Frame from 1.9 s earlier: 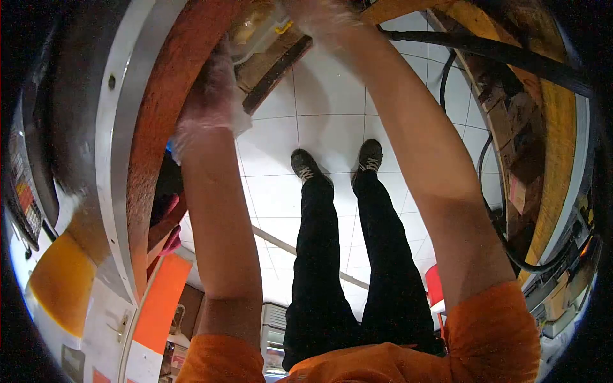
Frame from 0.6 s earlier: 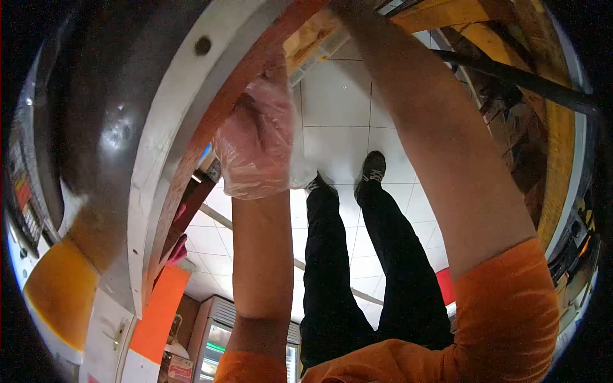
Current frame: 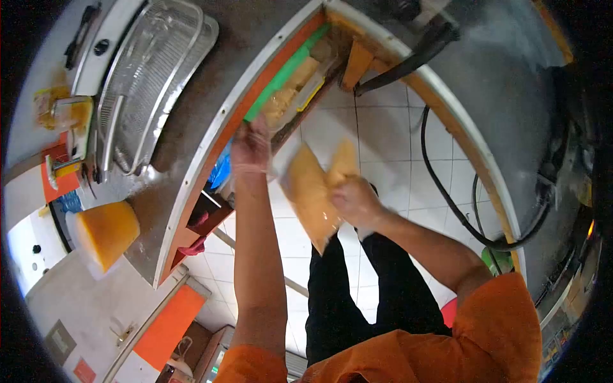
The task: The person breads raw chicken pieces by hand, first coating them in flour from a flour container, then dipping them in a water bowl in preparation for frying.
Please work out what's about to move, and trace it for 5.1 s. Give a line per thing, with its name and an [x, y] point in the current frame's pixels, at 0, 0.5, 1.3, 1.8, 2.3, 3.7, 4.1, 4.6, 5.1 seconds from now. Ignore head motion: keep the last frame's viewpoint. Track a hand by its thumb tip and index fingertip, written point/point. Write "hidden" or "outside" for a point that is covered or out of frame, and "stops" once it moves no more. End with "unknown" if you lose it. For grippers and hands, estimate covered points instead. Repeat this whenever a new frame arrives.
clear bag of orange flour: [311, 196] [448, 331] [476, 372] [490, 366] [475, 363] [210, 364] [257, 378] outside outside
clear bag of orange flour: [342, 163] [459, 279] [452, 354] [480, 367] stops
black-handled scissors: [80, 36] [80, 36] [80, 36] [80, 36] [80, 36] [80, 36] [67, 286] outside outside
left hand: [236, 119]/[244, 109] [421, 355]/[429, 347] [471, 375]/[470, 373] [498, 366]/[494, 364] [484, 363]/[478, 361] [203, 377]/[215, 373] outside outside outside
right hand: [333, 202]/[338, 203] [446, 307]/[441, 312] [474, 366]/[472, 362] outside/[478, 382] [491, 367]/[501, 354] [83, 185]/[77, 187] [86, 192]/[85, 188] outside outside

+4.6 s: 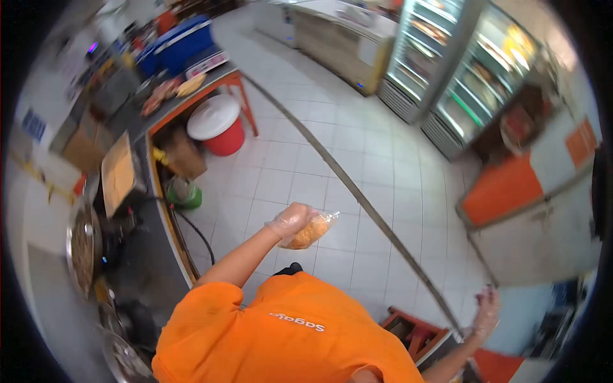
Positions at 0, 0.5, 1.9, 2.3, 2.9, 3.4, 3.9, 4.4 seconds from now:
clear bag of orange flour: [308, 231] [230, 161] [147, 92] [151, 88] [150, 83] stops
black-handled scissors: [486, 292] [348, 181] [158, 82] [159, 83] [165, 85] [166, 89] hidden hidden
left hand: [316, 213]/[312, 215] [229, 145]/[231, 149] [146, 88]/[148, 87] [150, 84]/[149, 85] [152, 76]/[151, 78] [154, 77]/[153, 79] [149, 78]/[150, 79] [142, 75]/[142, 76]
right hand: [488, 293]/[486, 291] [350, 182]/[350, 175] [156, 80]/[153, 78] [156, 79]/[155, 78] [163, 78]/[160, 78] [164, 79]/[163, 80] [153, 81]/[152, 82] [152, 87]/[151, 88]

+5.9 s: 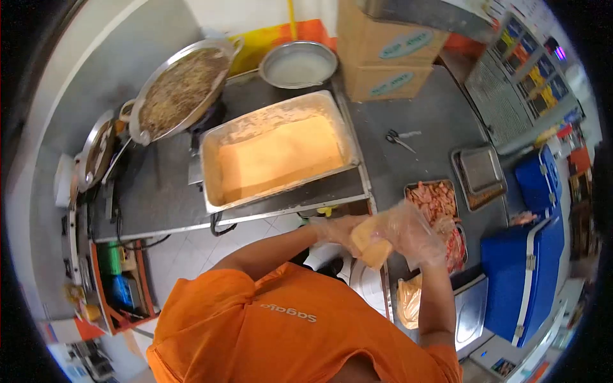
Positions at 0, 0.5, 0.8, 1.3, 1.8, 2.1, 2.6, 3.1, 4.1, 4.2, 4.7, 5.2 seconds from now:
clear bag of orange flour: [374, 239] [272, 167] [263, 157] [275, 132] [280, 126] [285, 115] [304, 119] [355, 123] [420, 136] stops
small wire skimmer: hidden hidden hidden hidden hidden hidden hidden hidden [132, 121] [132, 121] [132, 121] [130, 136]
large mesh strainer with steel handle: hidden hidden hidden hidden hidden hidden hidden hidden [133, 124] [133, 124] [133, 124] [132, 139]
left hand: [363, 259]/[384, 228] [254, 162]/[268, 166] [240, 148]/[249, 152] [216, 136]/[233, 150] [219, 143]/[230, 148] [215, 154]/[211, 148] [217, 140]/[203, 127] [219, 149]/[215, 140] [152, 285]/[158, 283] [130, 265]/[138, 260] [107, 164]/[115, 165] [104, 197]/[105, 199]
right hand: [379, 233]/[382, 232] [255, 181]/[246, 167] [248, 174]/[240, 168] [260, 118]/[269, 120] [271, 104]/[274, 106] [287, 91]/[287, 92] [312, 98]/[313, 102] [406, 118]/[402, 121] [155, 222]/[160, 215] [149, 218]/[155, 212] [123, 155]/[140, 143] [132, 166]/[133, 164]

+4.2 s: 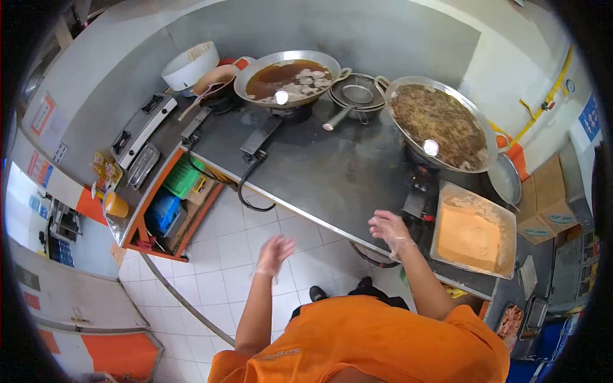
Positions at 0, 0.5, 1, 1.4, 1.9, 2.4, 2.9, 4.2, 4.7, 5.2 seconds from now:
small wire skimmer: [356, 93] [356, 93] [354, 105] [408, 76] [423, 109] [431, 128] [418, 113] [447, 111] [453, 100] [365, 96]
large mesh strainer with steel handle: [355, 97] [355, 97] [352, 110] [349, 122] stops
left hand: [275, 236]/[283, 236] [332, 111]/[340, 120] [305, 139]/[307, 143] [289, 153]/[292, 157] [288, 161]/[298, 172] [240, 237]/[240, 241] [256, 254]/[256, 256] [256, 235]/[254, 234] [255, 239]/[253, 239] [245, 252]/[244, 254]
right hand: [375, 220]/[375, 215] [365, 124]/[379, 128] [352, 139]/[350, 137] [415, 146]/[419, 151] [479, 163]/[481, 167] [470, 161]/[466, 159] [445, 144]/[443, 140] [472, 165]/[475, 155] [472, 152]/[475, 141] [410, 147]/[408, 137]

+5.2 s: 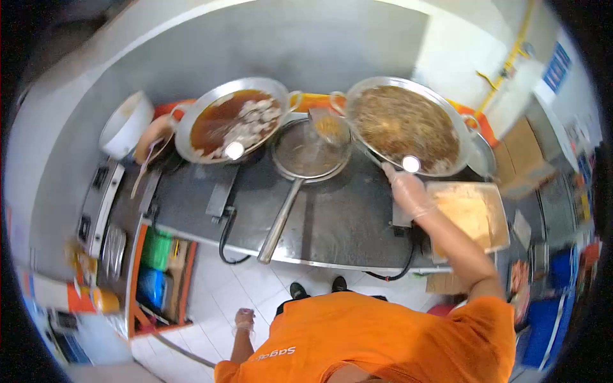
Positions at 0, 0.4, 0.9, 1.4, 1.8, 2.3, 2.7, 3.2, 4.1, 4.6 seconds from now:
small wire skimmer: [329, 125] [296, 158] hidden hidden hidden hidden hidden hidden hidden hidden
left hand: [252, 311]/[251, 313] [254, 375]/[255, 377] [201, 379]/[204, 379] outside outside [127, 381]/outside [105, 362]/[108, 365] [75, 347]/[77, 347] unknown
right hand: [396, 178]/[390, 165] [326, 185]/[324, 187] [218, 273]/[231, 274] [130, 354]/[128, 346] [116, 341]/[118, 336] [98, 327]/[100, 325] [78, 322]/[79, 320] [77, 309]/[79, 310] [64, 318]/[65, 318] [60, 321]/[61, 320]

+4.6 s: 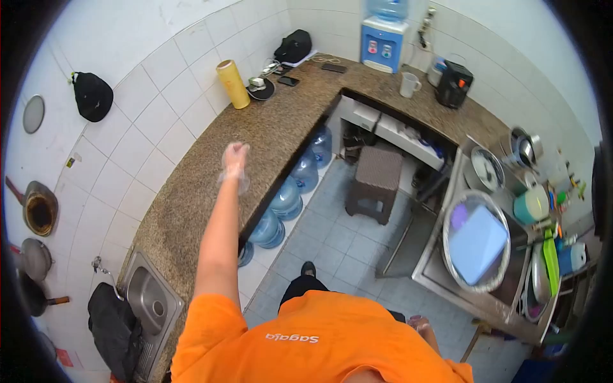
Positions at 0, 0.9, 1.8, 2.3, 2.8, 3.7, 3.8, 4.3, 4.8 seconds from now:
yellow roll of cling film: [233, 84] [233, 92] [404, 344] outside hidden hidden hidden hidden hidden
left hand: [248, 148]/[240, 145] [231, 91]/[224, 83] [394, 353]/[412, 345] outside unknown
right hand: [407, 320]/[409, 319] [337, 329]/[343, 333] [398, 376]/[405, 374] outside outside unknown

